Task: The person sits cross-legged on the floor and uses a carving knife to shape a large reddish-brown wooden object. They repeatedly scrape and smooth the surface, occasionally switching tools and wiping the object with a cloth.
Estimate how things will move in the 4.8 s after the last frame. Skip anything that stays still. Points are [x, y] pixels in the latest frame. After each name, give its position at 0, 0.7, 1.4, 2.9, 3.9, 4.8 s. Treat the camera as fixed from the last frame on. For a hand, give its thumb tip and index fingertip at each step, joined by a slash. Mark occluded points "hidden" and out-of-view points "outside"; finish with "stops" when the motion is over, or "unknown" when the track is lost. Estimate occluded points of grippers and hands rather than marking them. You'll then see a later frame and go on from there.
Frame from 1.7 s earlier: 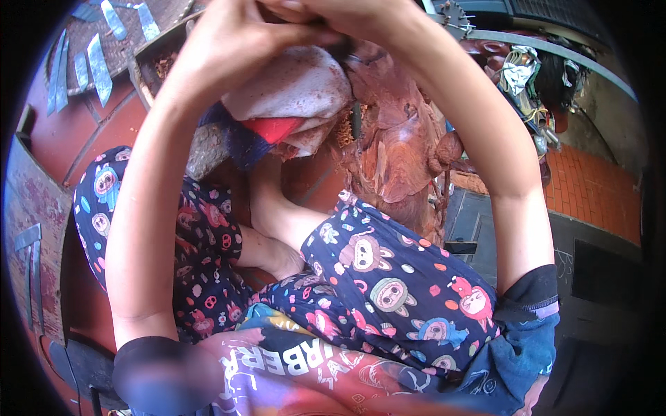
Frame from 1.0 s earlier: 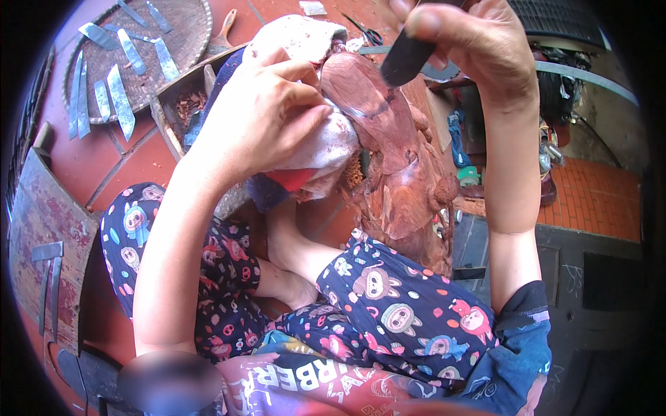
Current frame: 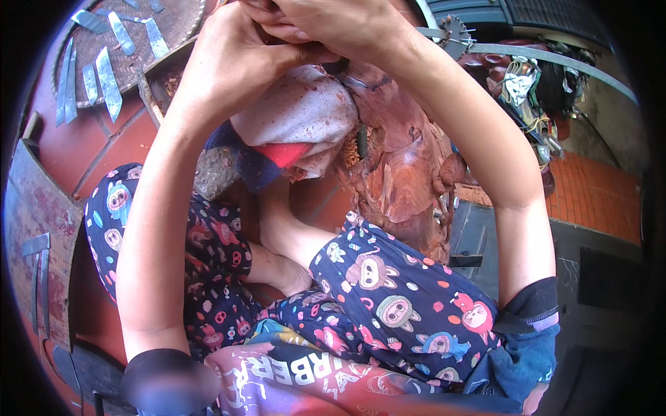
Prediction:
short round-tipped steel scraper blade: [331, 60] [346, 73] [337, 75] hidden [338, 47] hidden
left hand: [323, 63]/[315, 43] [291, 54]/[286, 40] [257, 56]/[267, 40] [278, 32]/outside [265, 38]/[270, 21] unknown
right hand: outside/[248, 20] outside/[211, 30] [166, 5]/[201, 39] outside/[188, 14] outside/[213, 14] [391, 131]/[359, 29]

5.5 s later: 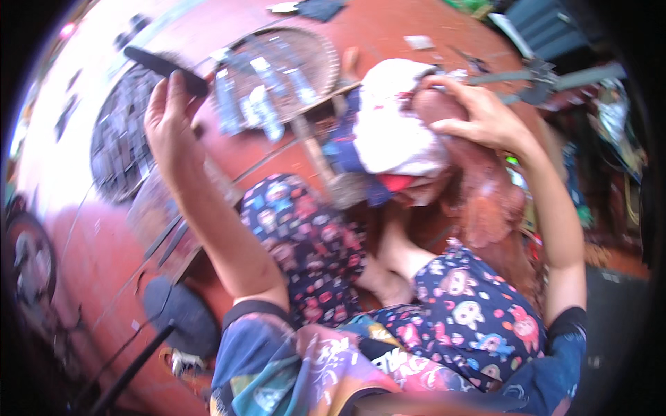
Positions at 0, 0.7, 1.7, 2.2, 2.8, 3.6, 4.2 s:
short round-tipped steel scraper blade: [166, 70] [198, 182] stops
long pointed steel carving knife: [265, 113] [265, 113] [305, 60] [540, 131] [526, 118] [518, 78] [515, 81]
left hand: [170, 80]/[182, 77] [203, 183]/[197, 192] [335, 117]/[341, 123] [479, 196]/[463, 184] [524, 248]/[541, 187] [543, 203]/[515, 106] [498, 114]/[474, 82]
right hand: [441, 127]/[428, 84] [433, 113]/[425, 82] [429, 82]/[413, 18] [509, 146]/[465, 147] [481, 145]/[475, 141] [481, 121]/[478, 120] [473, 126]/[469, 111]

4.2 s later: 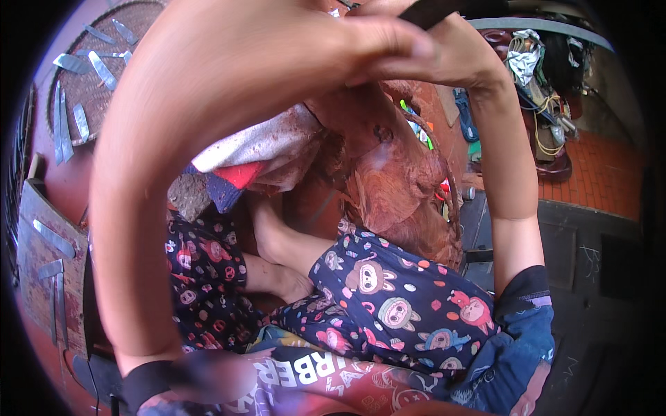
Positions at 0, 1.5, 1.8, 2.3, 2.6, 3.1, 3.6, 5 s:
long pointed steel carving knife: [432, 10] [463, 23] [447, 86] [435, 25] [438, 19] [450, 38] [454, 74] [450, 77]
left hand: [416, 48]/[368, 0] [403, 185]/[407, 124] [445, 225]/[469, 145] [444, 178]/[442, 63] [451, 176]/[436, 50] [448, 191]/[449, 72] [445, 206]/[448, 97] [463, 204]/[472, 93]
right hand: [358, 74]/[351, 52] [378, 43]/[379, 15] [357, 91]/[359, 82] [348, 76]/[321, 35] [352, 72]/[327, 43] [348, 81]/[348, 68] [356, 89]/[356, 80] [360, 85]/[359, 75]

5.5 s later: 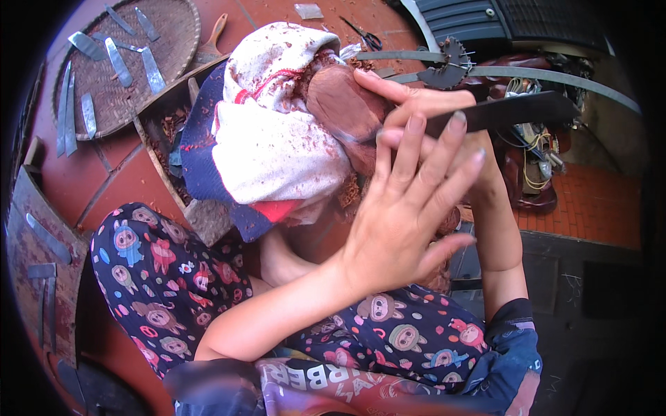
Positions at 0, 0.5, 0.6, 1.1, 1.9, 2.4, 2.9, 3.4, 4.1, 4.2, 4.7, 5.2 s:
long pointed steel carving knife: [473, 116] [475, 110] [476, 99] [477, 98] [473, 132] [470, 133] [485, 73] [477, 110] [478, 88] [462, 81] [466, 56] [469, 71]
left hand: [458, 230]/[477, 141] [464, 230]/[479, 132] [464, 219]/[476, 115] [468, 237]/[482, 131] [347, 137]/[371, 58] [365, 124]/[360, 68] [361, 106]/[354, 67] [365, 112]/[360, 62] [466, 250]/[502, 182] [464, 241]/[496, 168] [455, 200]/[464, 106] [455, 214]/[470, 123]
right hand: [388, 128]/[372, 103] [393, 131]/[389, 121] [390, 119]/[382, 107] [393, 120]/[377, 97] [388, 130]/[387, 117] [383, 127]/[383, 123] [382, 99]/[374, 84] [384, 121]/[383, 114] [382, 112]/[392, 107] [370, 124]/[382, 114] [370, 111]/[373, 100] [363, 113]/[352, 88]

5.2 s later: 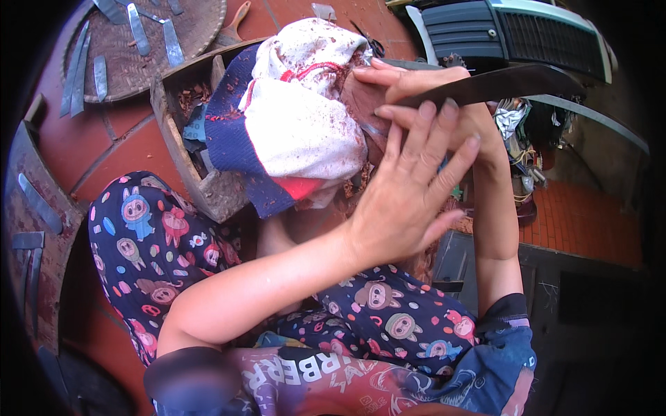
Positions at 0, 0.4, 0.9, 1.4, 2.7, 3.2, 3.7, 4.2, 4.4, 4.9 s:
long pointed steel carving knife: [479, 88] [494, 113] [469, 73] [472, 90] [413, 57] [377, 78] [380, 89] [512, 107] [496, 98] [474, 98]
left hand: [454, 206]/[476, 129] [467, 241]/[509, 200] [452, 194]/[480, 128] [452, 197]/[479, 125] [387, 83]/[380, 80] [365, 85]/[368, 69] [369, 77]/[372, 64] [425, 67]/[412, 42] [472, 199]/[492, 146] [458, 204]/[478, 140]
right hand: [385, 111]/[378, 88] [417, 79]/[408, 67] [396, 108]/[390, 92] [388, 109]/[387, 89] unknown

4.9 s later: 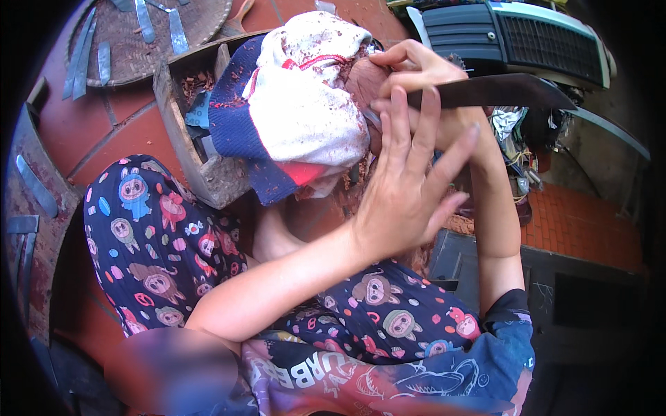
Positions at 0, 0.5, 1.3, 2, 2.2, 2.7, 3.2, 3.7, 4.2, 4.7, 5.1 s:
long pointed steel carving knife: [473, 93] [472, 81] [460, 123] [467, 96] [473, 82] [466, 66] [471, 60] [450, 130] [462, 92] [470, 96] [486, 74]
left hand: [457, 196]/[478, 131] [452, 189]/[461, 106] [455, 218]/[459, 134] [456, 207]/[454, 119] [458, 205]/[456, 110] [462, 205]/[451, 99] [454, 192]/[448, 85] [457, 197]/[450, 100] [455, 185]/[425, 64] [463, 192]/[432, 75] [468, 193]/[458, 83]
right hand: [384, 106]/[387, 92] [388, 97]/[381, 78] [386, 114]/[387, 96] [387, 107]/[386, 89] [388, 101]/[387, 81] [382, 92]/[379, 79] [383, 87]/[376, 68] [381, 108]/[376, 81] [382, 88]/[371, 63] [390, 92]/[384, 70] [411, 68]/[408, 52]

